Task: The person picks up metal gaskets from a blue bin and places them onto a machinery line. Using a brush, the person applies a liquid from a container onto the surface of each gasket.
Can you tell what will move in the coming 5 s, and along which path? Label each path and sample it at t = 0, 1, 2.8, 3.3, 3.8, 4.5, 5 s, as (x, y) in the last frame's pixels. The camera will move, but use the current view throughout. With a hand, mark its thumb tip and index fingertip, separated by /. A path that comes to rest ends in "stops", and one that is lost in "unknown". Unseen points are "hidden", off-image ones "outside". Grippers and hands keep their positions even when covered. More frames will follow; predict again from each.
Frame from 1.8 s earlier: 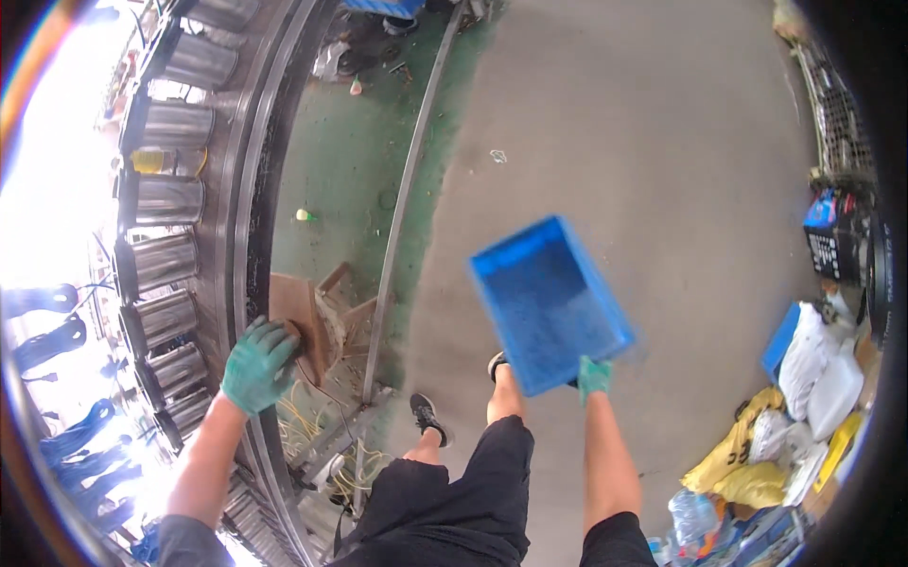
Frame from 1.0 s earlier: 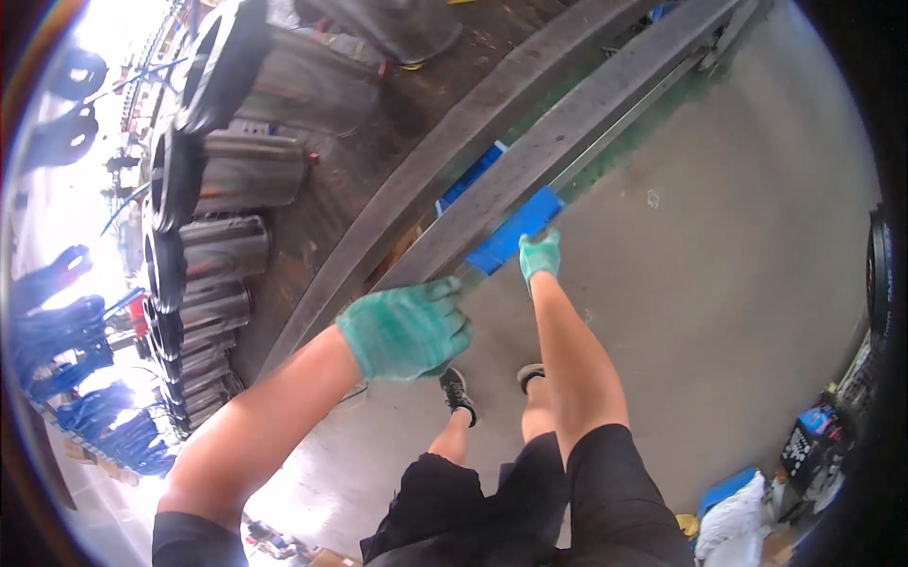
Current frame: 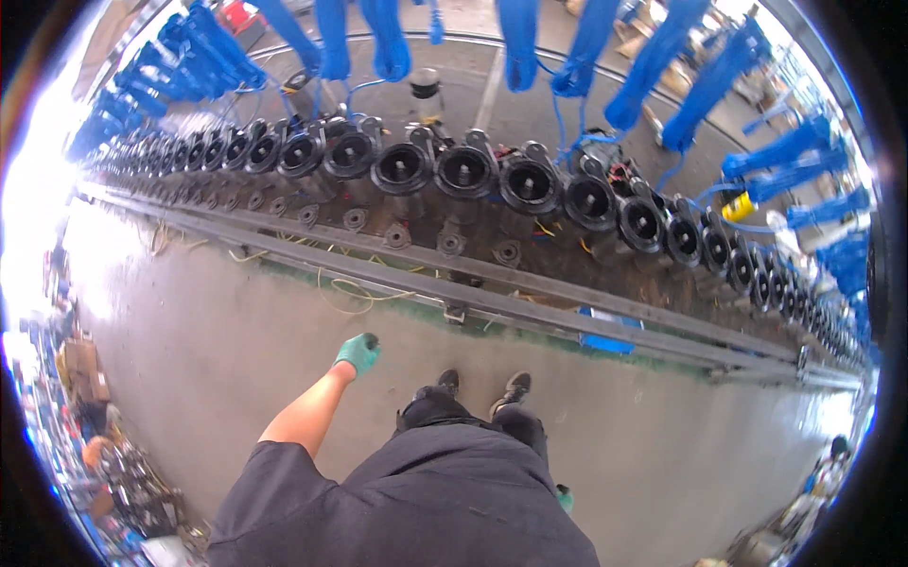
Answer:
left hand: (378, 346)/(375, 339) (325, 484)/(328, 485) (124, 360)/(127, 364) (101, 315)/(100, 319) (84, 228)/(82, 222) (98, 196)/(100, 184) (89, 197)/(89, 186)
right hand: (548, 484)/(555, 478) (392, 316)/(394, 314) (147, 257)/(152, 257) (127, 247)/(132, 246) (108, 236)/(112, 235) (90, 208)/(94, 204) (86, 191)/(87, 190)

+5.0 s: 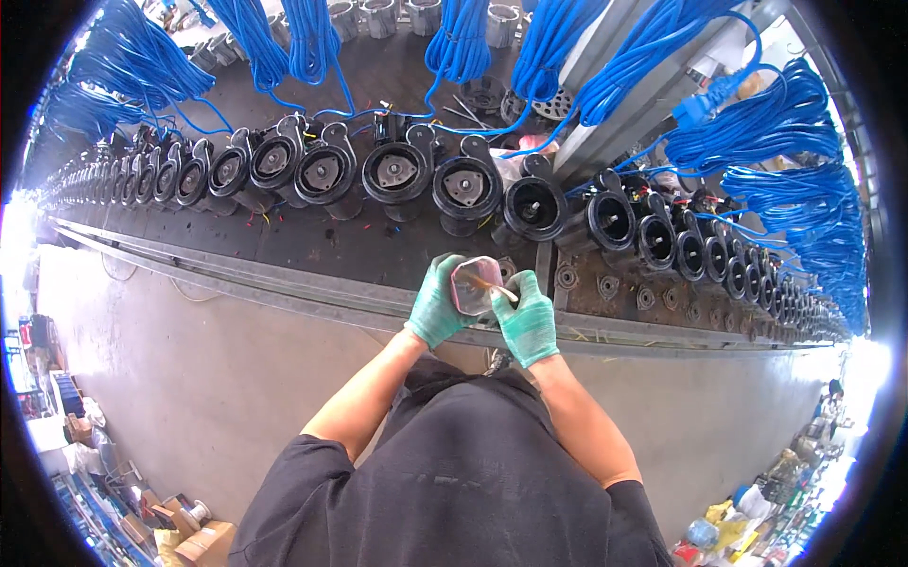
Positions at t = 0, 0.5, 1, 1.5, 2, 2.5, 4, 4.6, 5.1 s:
pink and white plastic container: (475, 285) (492, 291) (492, 292) (497, 298) (504, 301) (507, 304) (509, 306) (507, 307) (437, 319)
small wooden-handled brush: (492, 288) (528, 283) (563, 289) (561, 313) (577, 319) (579, 317) (577, 321) (573, 312) (558, 283)
left hand: (484, 307)/(462, 256) (504, 316)/(477, 263) (505, 318)/(478, 261) (512, 327)/(483, 265) (518, 333)/(490, 265) (516, 332)/(492, 267) (519, 335)/(493, 268) (517, 327)/(487, 269) (459, 341)/(415, 294)
right hand: (494, 291)/(511, 288) (545, 288)/(543, 278) (582, 295)/(580, 286) (581, 328)/(579, 313) (601, 336)/(595, 326) (606, 337)/(594, 321) (606, 344)/(595, 330) (604, 314)/(593, 315) (572, 285)/(570, 283)

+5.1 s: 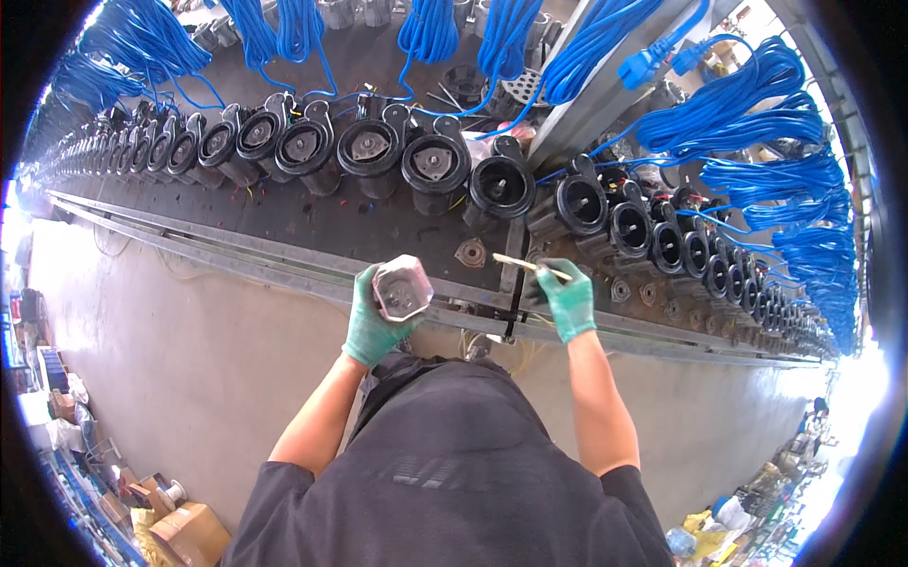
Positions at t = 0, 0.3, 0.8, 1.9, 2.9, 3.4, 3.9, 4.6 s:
pink and white plastic container: (402, 288) (375, 311) (377, 310) (404, 312) (429, 323) (451, 304) (486, 314) (595, 352)
small wooden-handled brush: (529, 266) (490, 252) (500, 245) (596, 273) (627, 287) (657, 295) (659, 292) (679, 308)
left hand: (425, 314)/(384, 265) (405, 334)/(361, 290) (401, 326)/(379, 295) (433, 326)/(414, 294) (456, 343)/(420, 300) (470, 324)/(453, 279) (507, 332)/(485, 295) (614, 363)/(579, 335)
right hand: (540, 267)/(538, 265) (490, 252)/(493, 246) (504, 244)/(508, 238) (604, 270)/(608, 269) (631, 284)/(633, 283) (665, 291)/(666, 294) (659, 290)/(663, 288) (680, 308)/(681, 305)

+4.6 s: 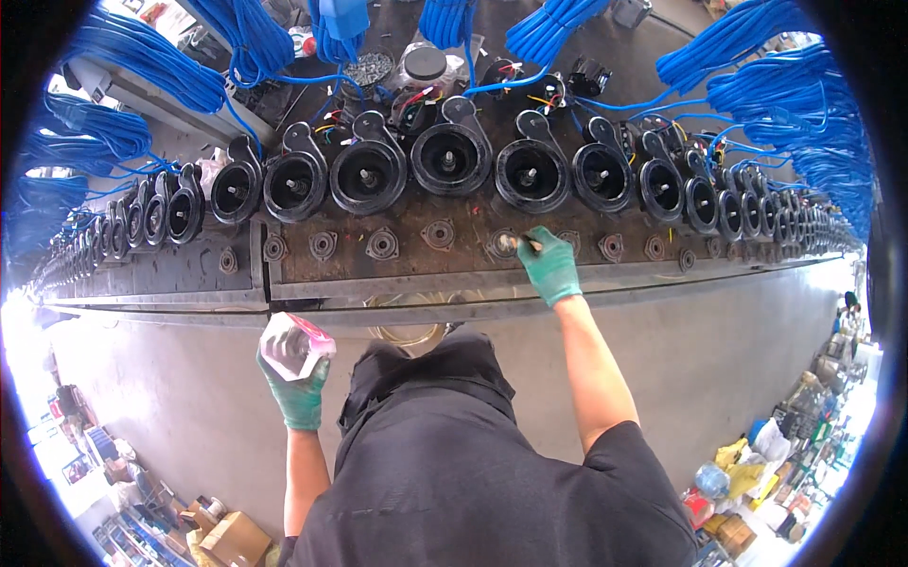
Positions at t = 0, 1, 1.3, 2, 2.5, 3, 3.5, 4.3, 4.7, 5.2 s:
pink and white plastic container: (295, 346) (324, 369) (374, 379) (441, 383) (438, 366) (485, 350) (561, 344) (598, 324) (613, 329) (612, 334)
small wooden-handled brush: (521, 242) (587, 241) (571, 242) (624, 245) (627, 242) (666, 243) (686, 245) (699, 256) (718, 248) (727, 243)
left hand: (331, 356)/(274, 330) (357, 373)/(309, 352) (414, 381)/(352, 361) (481, 385)/(410, 367) (474, 370)/(427, 350) (516, 353)/(471, 328) (591, 344)/(543, 326) (619, 330)/(582, 306) (631, 336)/(593, 313) (632, 339)/(596, 315)
right hand: (521, 242)/(527, 236) (589, 235)/(594, 232) (568, 239)/(575, 233) (625, 239)/(628, 233) (630, 236)/(635, 231) (670, 238)/(672, 237) (689, 244)/(689, 240) (704, 255)/(704, 252) (721, 246)/(720, 245) (734, 237)/(734, 238)

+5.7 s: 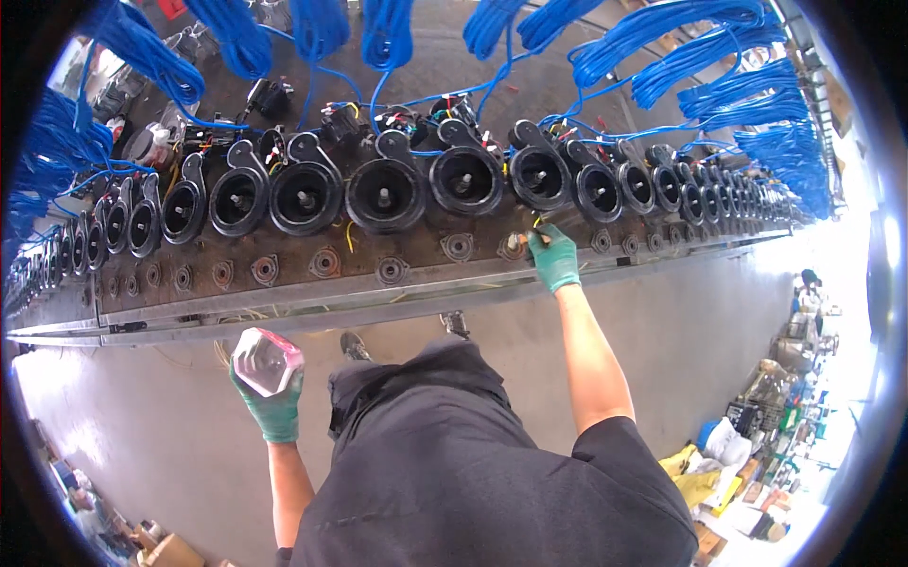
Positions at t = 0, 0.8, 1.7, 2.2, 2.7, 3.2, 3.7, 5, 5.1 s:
pink and white plastic container: (267, 361) (374, 353) (419, 334) (518, 321) (561, 321) (555, 311) (569, 299) (660, 285) (657, 285)
small wooden-handled brush: (526, 238) (566, 243) (609, 241) (639, 232) (637, 243) (669, 245) (658, 246) (687, 231) (699, 228)
left hand: (303, 366)/(242, 347) (415, 355)/(340, 337) (453, 338)/(398, 310) (539, 323)/(502, 300) (579, 324)/(543, 305) (574, 314)/(543, 290) (583, 303)/(559, 275) (672, 290)/(650, 272) (670, 290)/(647, 271)
right hand: (528, 235)/(535, 232) (568, 238)/(571, 236) (613, 238)/(614, 239) (642, 229)/(642, 229) (639, 240)/(639, 238) (672, 242)/(670, 243) (661, 244)/(661, 241) (691, 227)/(690, 225) (702, 225)/(700, 225)

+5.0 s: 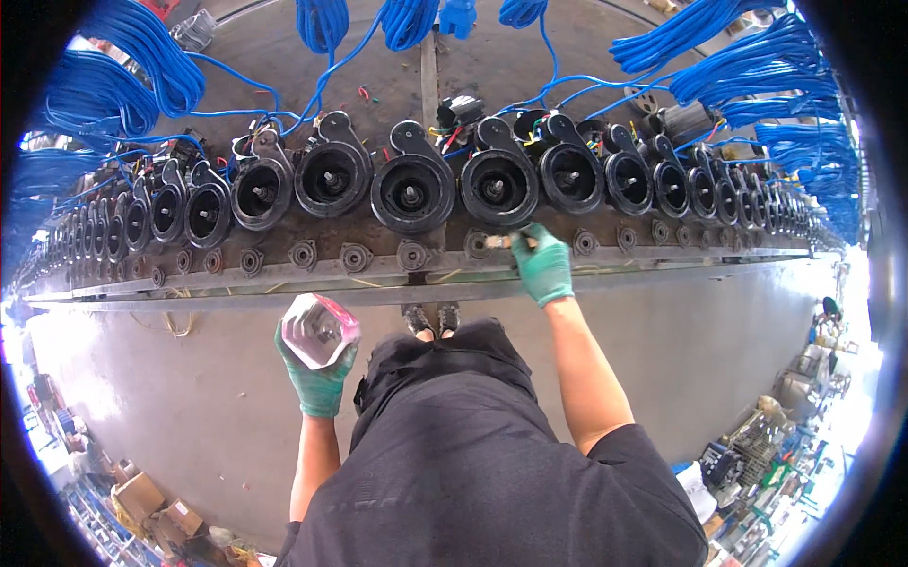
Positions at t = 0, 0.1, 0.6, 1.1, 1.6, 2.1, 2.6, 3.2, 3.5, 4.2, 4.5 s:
pink and white plastic container: (319, 330) (321, 328) (341, 320) (414, 317) (453, 325) (470, 318) (496, 323) (511, 304) (562, 306) (634, 315) (637, 302)
small wooden-handled brush: (508, 241) (542, 237) (552, 248) (603, 244) (592, 237) (634, 237) (634, 231) (667, 231) (675, 231) (686, 237) (696, 234)
left hand: (357, 340)/(303, 308) (360, 339)/(307, 306) (376, 326)/(327, 292) (451, 325)/(391, 292) (492, 330)/(432, 298) (505, 322)/(453, 294) (527, 329)/(483, 301) (542, 316)/(496, 279) (589, 312)/(551, 283) (644, 319)/(628, 296) (651, 311)/(628, 286)
right hand: (515, 234)/(522, 231) (545, 231)/(550, 231) (551, 238)/(559, 235) (609, 240)/(610, 240) (590, 234)/(594, 231) (637, 235)/(639, 233) (637, 228)/(639, 223) (671, 226)/(673, 226) (683, 225)/(683, 222) (688, 235)/(687, 231) (701, 231)/(700, 228)

